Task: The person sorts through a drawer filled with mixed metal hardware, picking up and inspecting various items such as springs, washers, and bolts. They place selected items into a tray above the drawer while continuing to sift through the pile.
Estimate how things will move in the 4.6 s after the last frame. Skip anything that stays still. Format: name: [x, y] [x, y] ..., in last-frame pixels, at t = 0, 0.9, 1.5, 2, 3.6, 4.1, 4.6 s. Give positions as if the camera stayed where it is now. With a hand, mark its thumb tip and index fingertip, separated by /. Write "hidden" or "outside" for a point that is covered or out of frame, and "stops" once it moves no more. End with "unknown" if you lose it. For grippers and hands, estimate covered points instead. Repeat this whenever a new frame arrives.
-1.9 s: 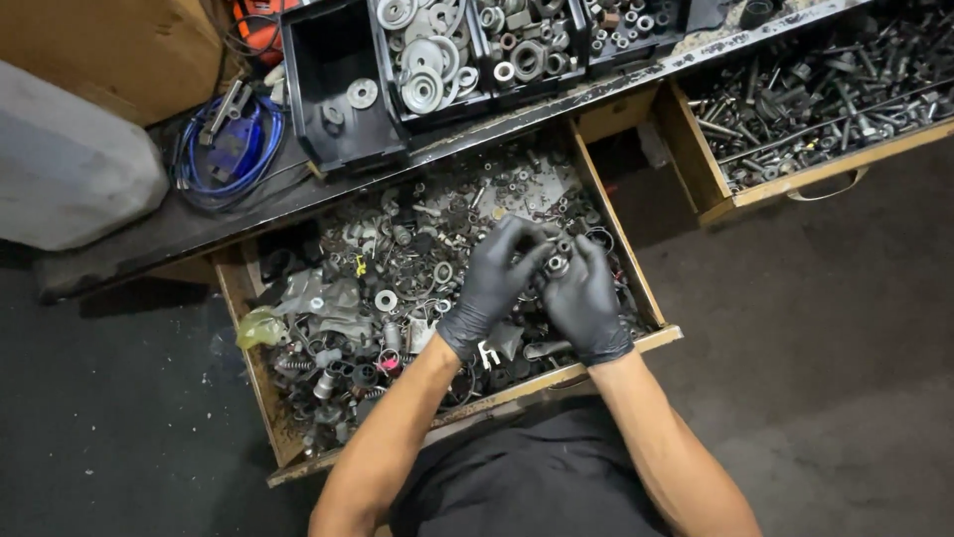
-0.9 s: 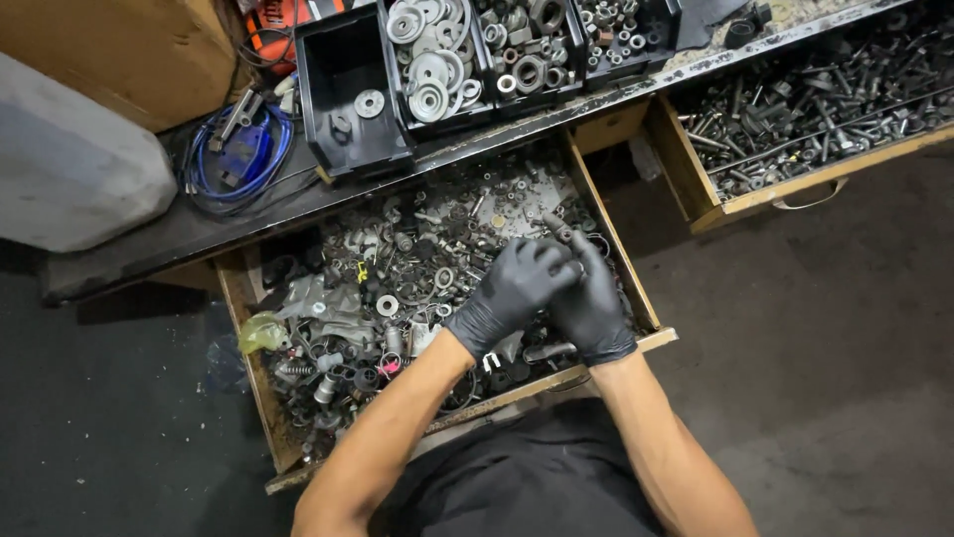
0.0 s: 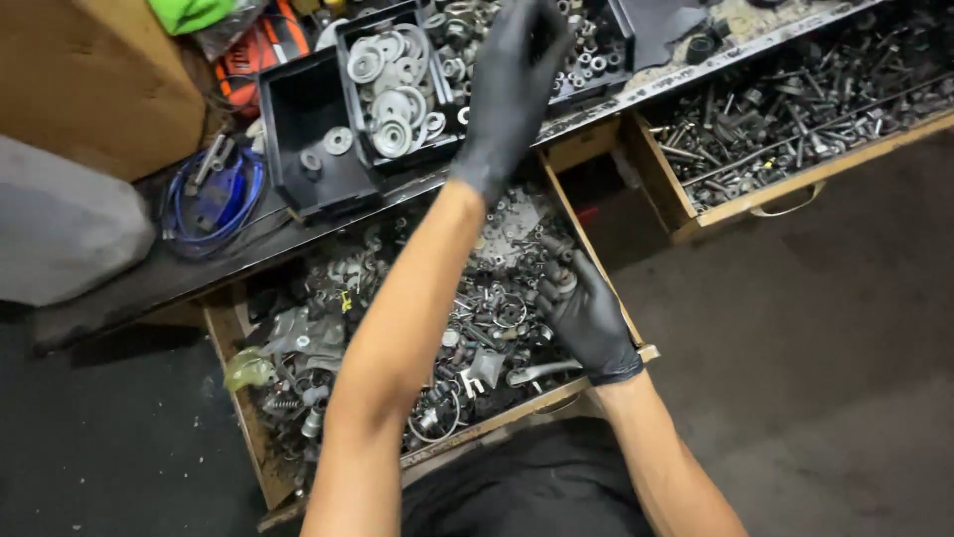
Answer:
handful of small washers: hidden [578, 146] [502, 258] [493, 283] [324, 147] stops
left hand: [569, 38]/[560, 26] [430, 198]/[417, 192] [442, 290]/[428, 278] [455, 299]/[445, 271] [403, 348]/[395, 325] [437, 323]/[419, 306] [408, 342]/[380, 288]
right hand: [574, 252]/[541, 239] [628, 94]/[543, 87] [536, 219]/[456, 214] [504, 254]/[457, 247] [252, 114]/[271, 100] [488, 263]/[476, 255] [428, 297]/[415, 287]

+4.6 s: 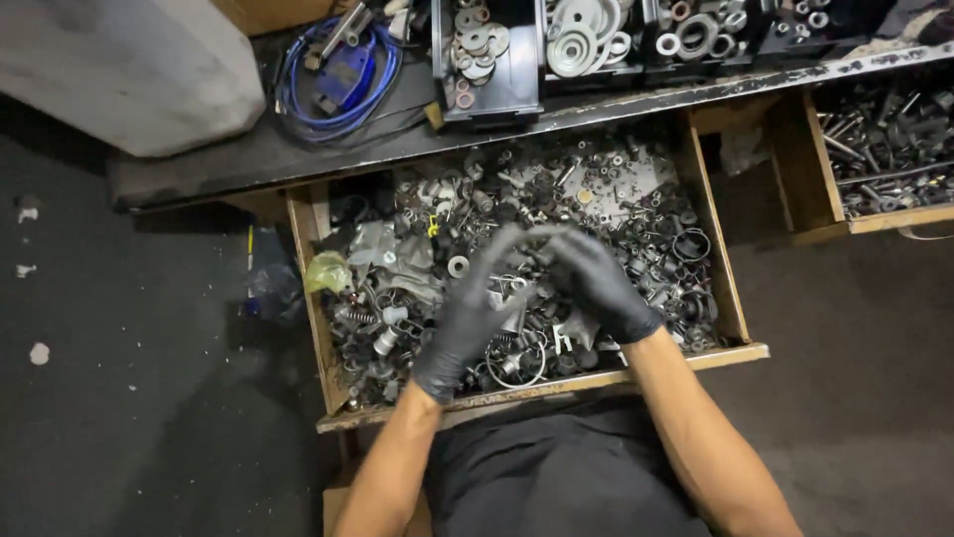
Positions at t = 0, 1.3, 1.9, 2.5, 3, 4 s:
left hand: [520, 286]/[510, 223] [526, 255]/[534, 235] [558, 250]/[559, 240] [558, 261]/[565, 246] [564, 279]/[572, 263] [507, 261]/[516, 250]
right hand: [555, 243]/[537, 229] [602, 262]/[589, 238] [581, 305]/[567, 282] [600, 302]/[585, 291] [565, 322]/[554, 304] [547, 253]/[538, 250]

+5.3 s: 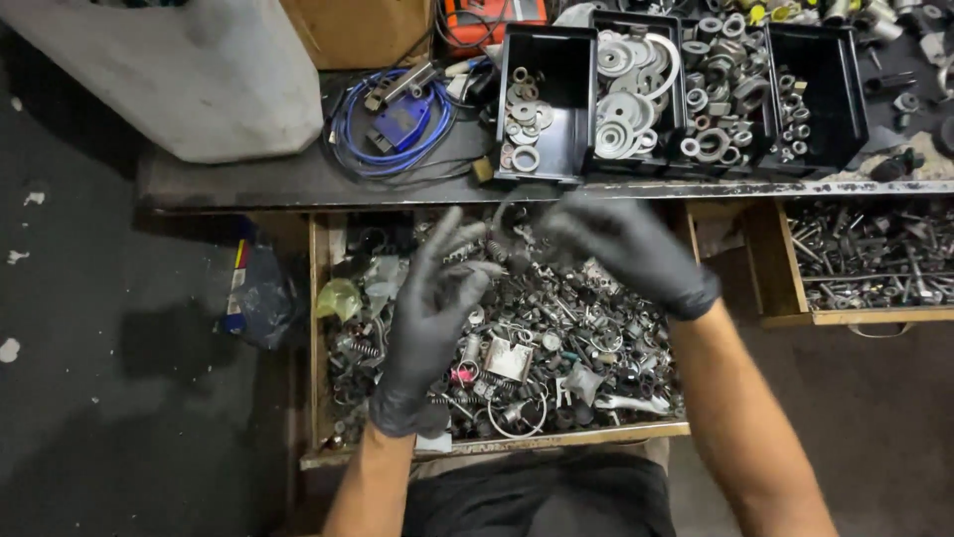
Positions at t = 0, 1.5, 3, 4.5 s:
steel bolt: hidden hidden [612, 350] [639, 369]
silver nut: hidden hidden [602, 348] [615, 369]
left hand: [479, 270]/[457, 214] [519, 280]/[519, 274] [607, 366]/[601, 340] [635, 394]/[624, 363]
right hand: [550, 220]/[544, 228] [546, 319]/[537, 304] [633, 353]/[613, 368] [643, 380]/[648, 354]

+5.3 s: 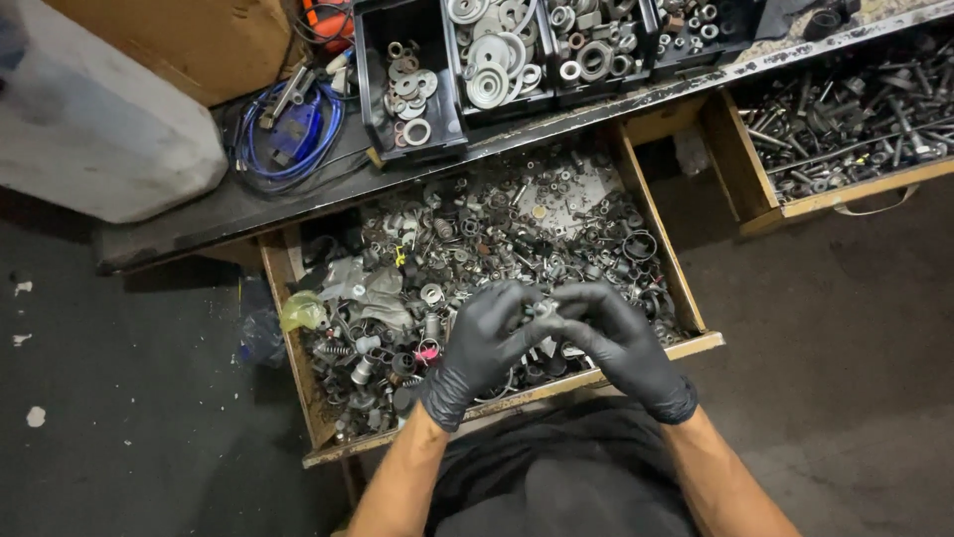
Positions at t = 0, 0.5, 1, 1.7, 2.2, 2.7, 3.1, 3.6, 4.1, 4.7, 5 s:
steel bolt: [543, 309] [550, 288] [557, 267] [569, 290] [549, 292] hidden hidden hidden hidden hidden hidden
silver nut: [547, 309] [614, 261] hidden hidden hidden hidden hidden hidden hidden hidden hidden
left hand: [554, 324]/[546, 305] [549, 301]/[559, 254] [543, 253]/[579, 226] [548, 278]/[584, 237] [514, 301]/[493, 270] [483, 310]/[490, 300] [545, 265]/[537, 250] [533, 260]/[527, 256] [565, 274]/[560, 257] [621, 240]/[623, 221] [609, 229]/[608, 222]
right hand: [557, 327]/[551, 290] [604, 280]/[607, 239] [843, 1]/outside [562, 308]/[566, 267] [559, 297]/[544, 287] [828, 171]/[842, 105] [635, 247]/[622, 216] [548, 270]/[547, 258] [594, 262]/[577, 236] [629, 288]/[619, 270] [651, 285]/[646, 265]

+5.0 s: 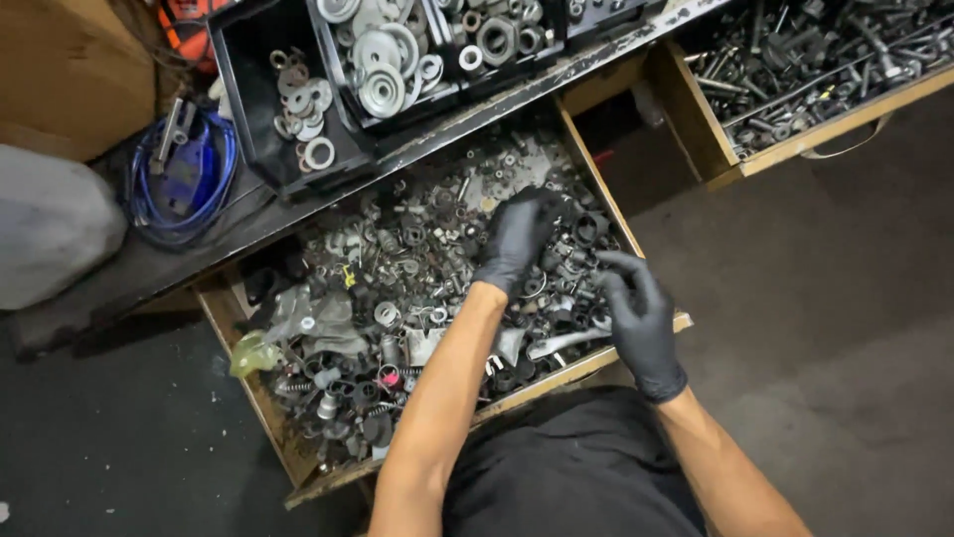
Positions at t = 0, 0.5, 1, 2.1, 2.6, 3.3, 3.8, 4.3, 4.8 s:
bunch of black rings and caps: hidden hidden hidden [586, 309] [571, 314] [602, 413] [602, 383] [574, 367] [618, 363]
left hand: [563, 207]/[562, 199] [528, 245]/[510, 221] [536, 282]/[542, 262] [555, 330]/[554, 321] [577, 325]/[574, 274] [597, 292]/[618, 288] [569, 285]/[562, 266] [567, 328]/[563, 301] [586, 256]/[591, 226]
right hand: [603, 277]/[596, 255] [575, 244]/[565, 222] [561, 240]/[560, 205] [611, 297]/[578, 275] [573, 284]/[572, 272] [593, 403]/[591, 392] [608, 339]/[598, 308] [566, 323]/[553, 294] [627, 312]/[608, 310]

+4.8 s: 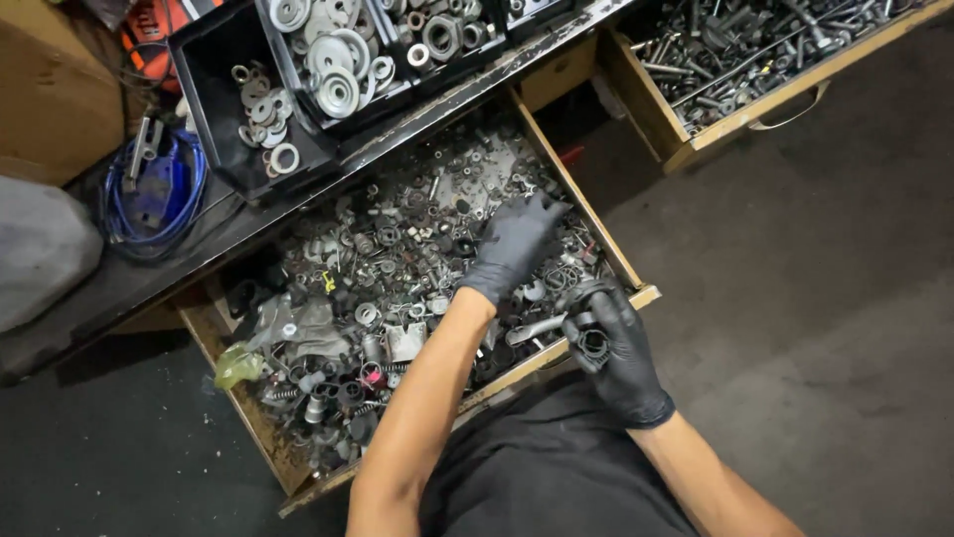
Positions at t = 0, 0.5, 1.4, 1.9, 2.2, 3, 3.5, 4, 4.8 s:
bunch of black rings and caps: [592, 339] [604, 318] [595, 280] [590, 260] [565, 273] hidden hidden hidden hidden
left hand: [561, 245]/[563, 215] [489, 202]/[496, 178] [586, 311]/[591, 254] [525, 253]/[515, 248] [556, 252]/[552, 244] [515, 264]/[515, 239] [440, 196]/[451, 214] [450, 196]/[447, 200] [484, 151]/[482, 137]
right hand: [595, 289]/[579, 289] [612, 268]/[591, 269] [596, 224]/[576, 229] [600, 212]/[582, 223] [572, 226]/[551, 223] outside outside [507, 209]/[507, 184] [561, 176]/[543, 186]

